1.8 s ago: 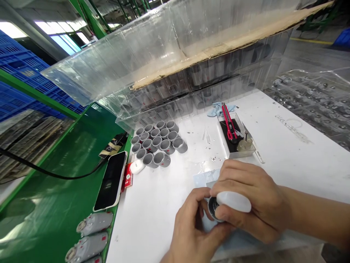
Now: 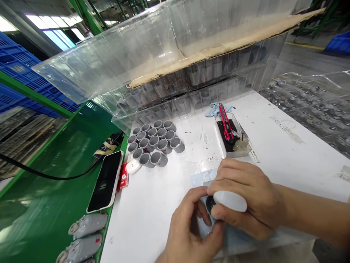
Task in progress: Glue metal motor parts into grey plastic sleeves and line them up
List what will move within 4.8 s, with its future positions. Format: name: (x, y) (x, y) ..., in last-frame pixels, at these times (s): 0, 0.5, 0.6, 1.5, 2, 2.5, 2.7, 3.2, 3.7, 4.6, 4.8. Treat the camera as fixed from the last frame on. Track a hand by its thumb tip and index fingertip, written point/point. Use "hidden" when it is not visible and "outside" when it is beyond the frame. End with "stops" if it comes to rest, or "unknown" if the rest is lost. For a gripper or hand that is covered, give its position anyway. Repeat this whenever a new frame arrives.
white glue squeeze bottle: (230, 201) (230, 201) (229, 200) (229, 200) (228, 200) (224, 198) (223, 198) (222, 196) stops
left hand: (214, 218)/(209, 190) (217, 220)/(214, 189) (218, 218)/(216, 191) (217, 218)/(215, 193) (217, 220)/(215, 193) (220, 215)/(214, 191) stops
right hand: (216, 214)/(212, 204) (216, 214)/(217, 205) (216, 214)/(217, 206) (216, 213)/(215, 204) (216, 212)/(213, 204) (214, 210)/(211, 199) (213, 210)/(212, 200) (215, 209)/(212, 199) (215, 207)/(215, 199) (216, 205)/(214, 197) (214, 203)/(214, 196)

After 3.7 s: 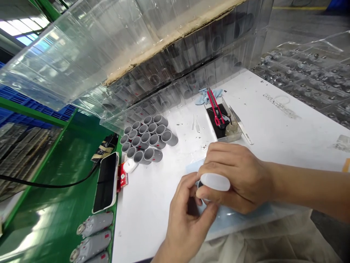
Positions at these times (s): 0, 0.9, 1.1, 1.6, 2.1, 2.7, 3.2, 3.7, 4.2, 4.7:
grey plastic sleeve with motor part: (201, 191) (202, 189) (202, 189) (207, 187) (206, 186) (207, 189) (209, 191) (207, 187) stops
white glue squeeze bottle: (215, 182) (215, 179) (215, 180) (243, 164) (280, 90) (273, 101) stops
thin metal applicator rod: (230, 121) (230, 121) (230, 121) (230, 121) (230, 121) (230, 121) (237, 117) (225, 144) (209, 178) (245, 155)
left hand: (214, 199)/(204, 178) (213, 197)/(203, 174) (213, 198)/(203, 176) (212, 196)/(203, 176) (206, 195)/(201, 174) (212, 197)/(202, 176) (222, 202)/(208, 177) (218, 197)/(208, 177) (218, 195)/(208, 177) (217, 194)/(207, 177)
right hand: (202, 195)/(205, 186) (202, 193)/(203, 185) (201, 192)/(204, 184) (223, 180)/(217, 175) (271, 92)/(267, 87) (305, 80)/(329, 46) (232, 120)/(236, 119) unknown

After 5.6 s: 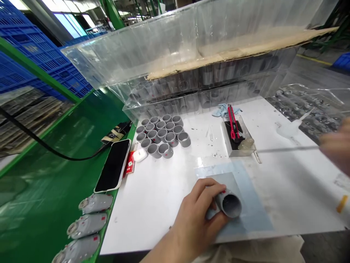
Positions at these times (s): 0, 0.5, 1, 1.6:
grey plastic sleeve with motor part: (229, 203) (226, 201) (225, 200) (223, 197)
thin metal applicator rod: (242, 158) (235, 200) (231, 200) (286, 142)
left hand: (228, 211)/(227, 189) (224, 209)/(226, 188) (222, 206)/(224, 187) (221, 203)/(223, 185)

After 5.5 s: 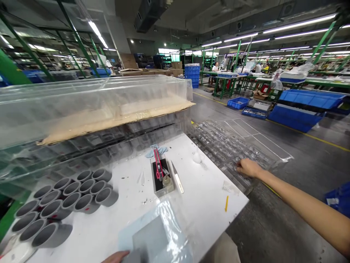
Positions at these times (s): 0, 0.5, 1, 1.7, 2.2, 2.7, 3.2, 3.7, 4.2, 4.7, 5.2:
white glue squeeze bottle: (197, 156) (197, 156) (197, 156) (197, 156) (197, 156) (197, 156) (197, 156) (197, 156) (198, 160) (188, 180) (142, 231)
round metal motor part: (238, 166) (206, 201) (204, 201) (119, 258) outside outside outside outside outside outside outside
right hand: (236, 168)/(241, 168) (213, 201)/(207, 198) (205, 205)/(208, 200) (130, 256)/(117, 255) (139, 261)/outside (139, 261)/outside (140, 258)/outside outside (197, 161)/(201, 150) (182, 191)/(174, 179) (111, 260)/(113, 253)

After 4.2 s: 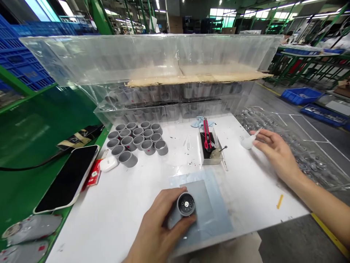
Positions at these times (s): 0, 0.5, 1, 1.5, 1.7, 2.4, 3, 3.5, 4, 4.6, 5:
white glue squeeze bottle: (248, 142) (257, 155) (216, 182) (198, 195) (197, 194) (196, 194) (196, 194) (197, 197) stops
grey plastic sleeve: (183, 207) (182, 209) (181, 209) (179, 210) stops
left hand: (189, 214)/(186, 191) (191, 215)/(184, 198) (191, 217)/(184, 197) (184, 218)/(187, 193) (182, 218)/(186, 193) (182, 219)/(186, 194) (184, 219)/(187, 196) (186, 218)/(185, 196) (187, 218)/(183, 193) (188, 215)/(182, 190) (184, 220)/(177, 196)
right hand: (253, 141)/(257, 133) (255, 163)/(244, 148) (203, 192)/(193, 187) (184, 205)/(185, 197) (183, 205)/(185, 199) (183, 203)/(188, 201) (183, 202)/(189, 200) (183, 204)/(186, 200) (183, 205)/(185, 199) (182, 208)/(184, 200) (183, 208)/(184, 203)

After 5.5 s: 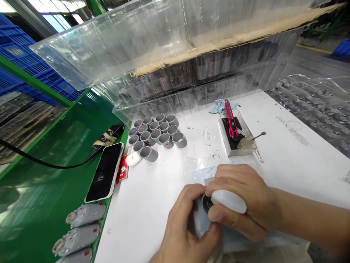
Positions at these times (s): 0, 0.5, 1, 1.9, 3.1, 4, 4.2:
right hand: (215, 220)/(213, 205) (215, 219)/(213, 206) (215, 219)/(213, 206) (217, 217)/(216, 207) (214, 214)/(214, 203) (211, 210)/(213, 204) (211, 211)/(208, 200)

